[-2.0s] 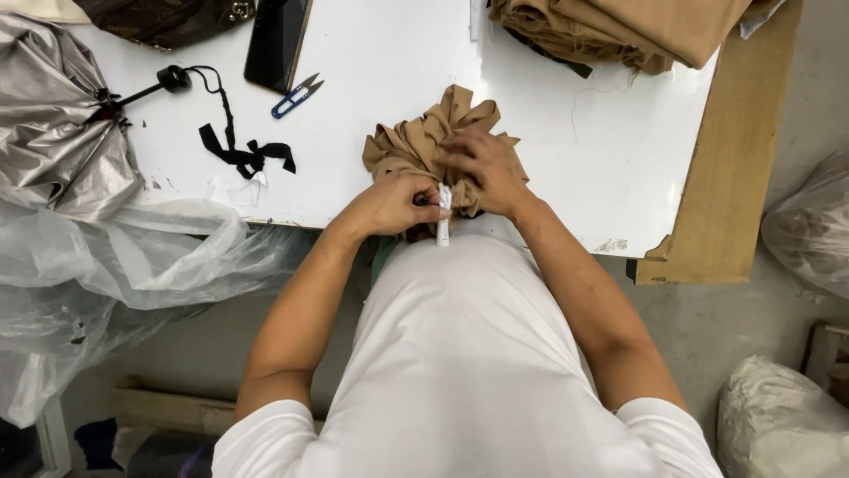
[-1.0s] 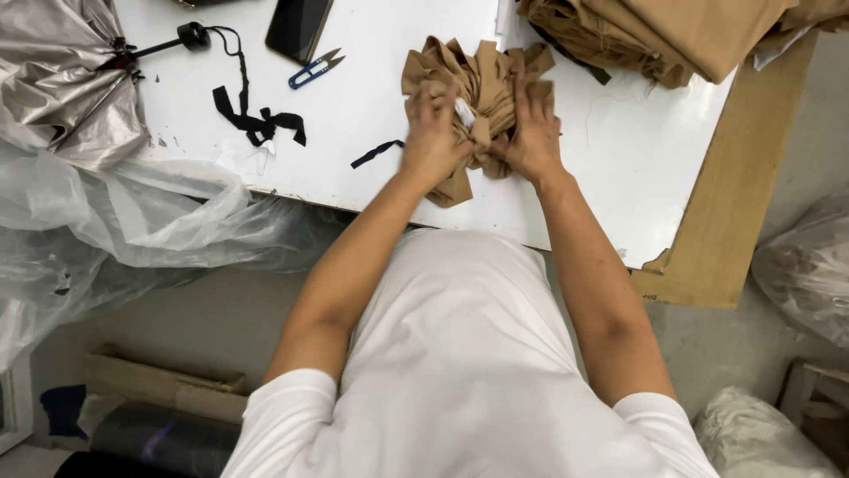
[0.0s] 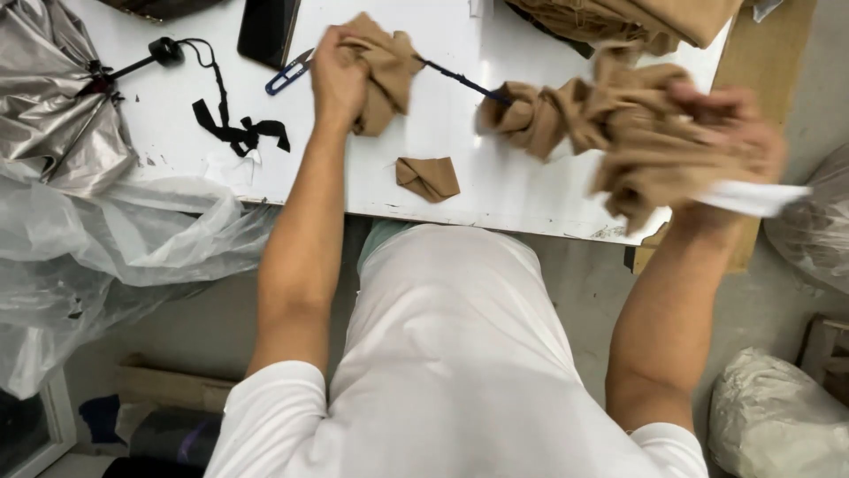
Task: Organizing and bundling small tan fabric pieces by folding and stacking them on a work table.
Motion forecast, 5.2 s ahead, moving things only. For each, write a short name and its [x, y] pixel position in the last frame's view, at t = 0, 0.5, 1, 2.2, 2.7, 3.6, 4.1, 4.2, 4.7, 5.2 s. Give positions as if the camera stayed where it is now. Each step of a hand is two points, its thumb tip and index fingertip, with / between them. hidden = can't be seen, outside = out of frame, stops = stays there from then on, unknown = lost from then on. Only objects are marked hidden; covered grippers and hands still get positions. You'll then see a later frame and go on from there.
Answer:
bundle of small tan fabric pieces: [584, 126] [484, 129] [448, 113] [487, 91] [477, 91] [504, 101] [512, 91] [513, 90] [500, 107] [500, 114]
navy cord with white tag: [458, 77] [467, 97] [511, 100] hidden [665, 112] [623, 126] stops
tan fabric cuff loop: hidden hidden hidden hidden hidden hidden hidden [539, 136] [572, 176] [563, 188]
left hand: [352, 65]/[357, 37] [429, 167]/[391, 126] [430, 112]/[424, 61] [497, 104]/[512, 80] [465, 57]/[467, 20] [436, 148]/[427, 127] [515, 150]/[498, 131] [510, 137]/[499, 128] [396, 148]/[387, 139] [433, 168]/[434, 158]
right hand: [717, 150]/[698, 113] [486, 155]/[522, 95] [536, 119]/[536, 114] unknown

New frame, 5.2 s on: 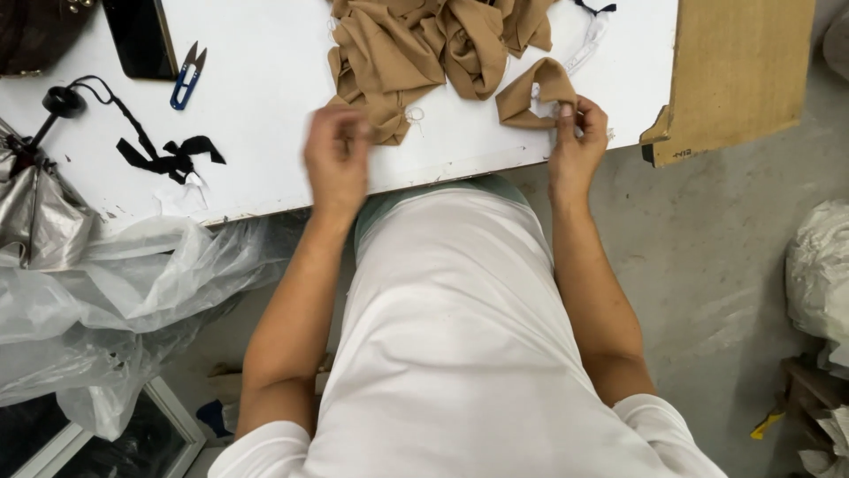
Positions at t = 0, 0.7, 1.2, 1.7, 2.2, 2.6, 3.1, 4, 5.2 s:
tan fabric cuff loop: [535, 96] [481, 157] [449, 196] [377, 206] [264, 141] [261, 130] [208, 121] [242, 106] [228, 102]
left hand: [365, 125]/[361, 113] [422, 126]/[429, 126] [389, 204]/[386, 169] [336, 217]/[336, 189] [254, 165]/[245, 141] [231, 136]/[232, 128] [136, 134]/[142, 110] [219, 121]/[214, 120] [306, 148]/[305, 151]
right hand: [568, 106]/[569, 98] [541, 166]/[527, 142] [515, 174]/[495, 142] [424, 179]/[410, 157] [286, 136]/[290, 132] [288, 119]/[284, 106] [261, 89]/[261, 84] [272, 87]/[273, 84] [409, 128]/[403, 107]

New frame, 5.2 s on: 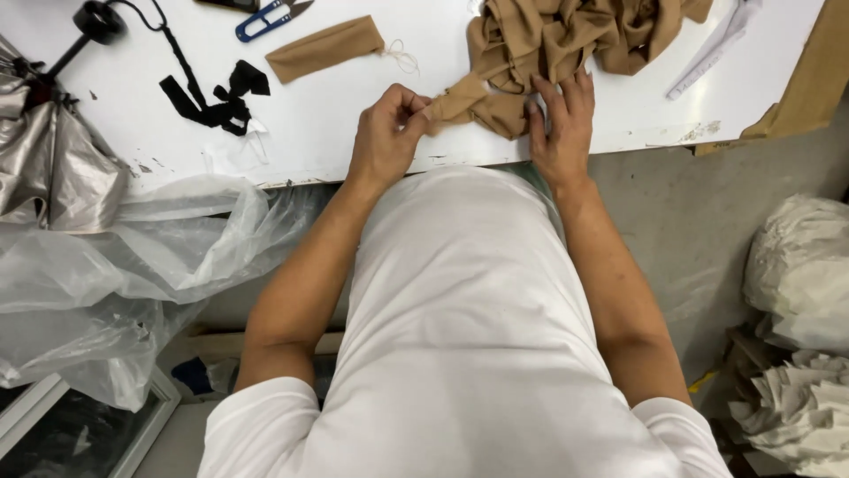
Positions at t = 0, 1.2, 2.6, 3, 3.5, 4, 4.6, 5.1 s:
tan fabric cuff loop: [454, 104] [605, 150] [609, 166] [637, 115] [661, 121] [625, 136] [568, 110] [504, 167]
left hand: [424, 114]/[423, 118] [556, 164]/[573, 145] [615, 253]/[609, 242] [584, 169]/[565, 154] [618, 186]/[598, 192] [572, 128]/[572, 128] [524, 94]/[529, 93] [448, 173]/[449, 144]
right hand: [536, 102]/[535, 78] [669, 131]/[649, 141] [631, 101]/[632, 54] [683, 110]/[723, 54] [686, 90]/[729, 54] [722, 80]/[715, 73] [626, 130]/[612, 95] [555, 138]/[544, 115]

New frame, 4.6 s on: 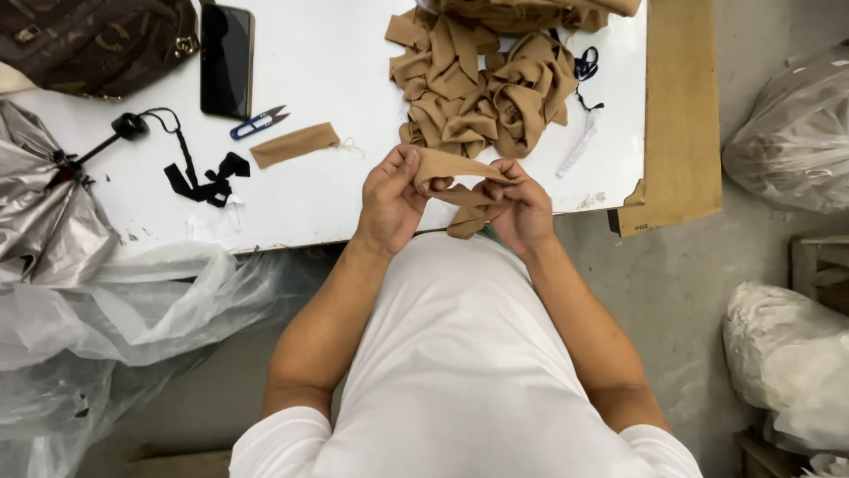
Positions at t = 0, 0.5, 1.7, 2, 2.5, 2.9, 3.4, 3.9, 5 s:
tan fabric cuff loop: [459, 173] [424, 220] [366, 212] [358, 207] [346, 188] [339, 183] [340, 176] [334, 179] [292, 153]
left hand: [414, 154]/[421, 156] [377, 224]/[378, 204] [321, 209]/[325, 196] [304, 207]/[310, 195] [289, 192]/[290, 154] [280, 190]/[282, 154] [278, 180]/[282, 143] [271, 175]/[281, 165] [287, 185]/[285, 172]
right hand: [510, 190]/[495, 166] [456, 196]/[449, 181] [398, 199]/[398, 194] [395, 191]/[395, 193] [392, 178]/[380, 178] [386, 170]/[375, 168] [384, 167]/[371, 163] [373, 163]/[371, 161] [478, 182]/[484, 169]

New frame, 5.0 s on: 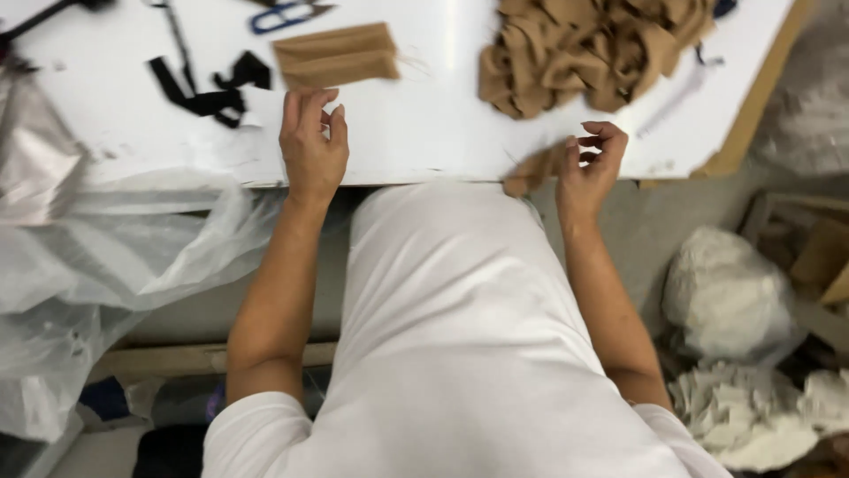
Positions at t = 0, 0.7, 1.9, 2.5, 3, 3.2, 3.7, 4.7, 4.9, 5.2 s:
tan fabric cuff loop: [537, 169] [590, 167] [655, 186] [741, 213] [726, 190] [698, 216] [704, 220] [699, 193] [709, 203] [747, 181]
left hand: [338, 112]/[339, 96] [543, 169]/[543, 151] [651, 125]/[642, 133] [700, 185]/[702, 165] [664, 170]/[667, 106] [638, 157]/[670, 101] [635, 176]/[640, 146] [604, 120]/[615, 119] [624, 118]/[630, 117] [639, 102]/[644, 85]
right hand: [569, 142]/[583, 129] [567, 160]/[580, 130] [655, 142]/[650, 113] [677, 165]/[661, 151] [665, 171]/[653, 146] [652, 180]/[636, 150] [691, 183]/[679, 160] [697, 193]/[677, 193] [706, 187]/[687, 188] [774, 136]/[761, 149]

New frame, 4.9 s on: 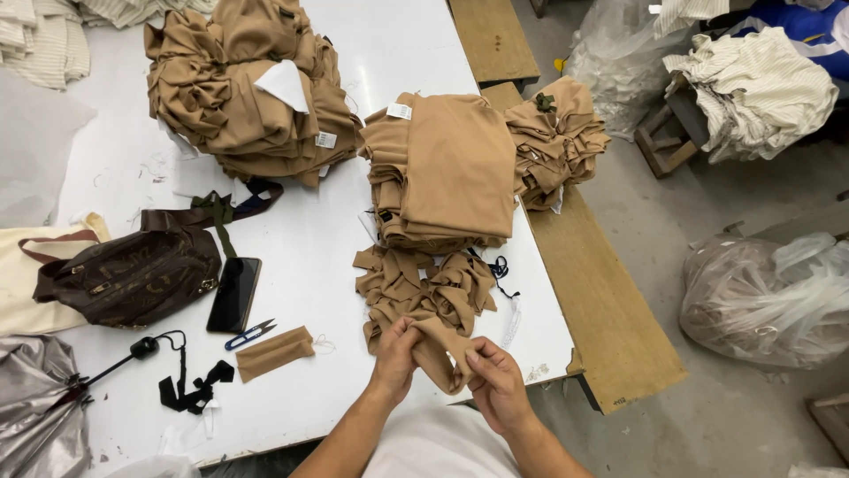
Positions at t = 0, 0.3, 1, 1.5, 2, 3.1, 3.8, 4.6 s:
tan fabric cuff loop: [442, 353] [454, 337] [466, 346] [456, 355] [399, 348] [348, 366] [373, 386] [336, 404]
left hand: [419, 332]/[421, 330] [414, 319]/[423, 312] [451, 358]/[449, 348] [432, 346]/[439, 345] [351, 334]/[351, 330] [298, 340]/[295, 334] [332, 406]/[325, 402] [310, 418]/[305, 408]
right hand: [469, 352]/[463, 358] [496, 313]/[489, 321] [490, 316]/[491, 341] [482, 333]/[476, 365] [440, 351]/[434, 348] [398, 401]/[405, 355] [416, 378]/[419, 353] [379, 380]/[380, 375]

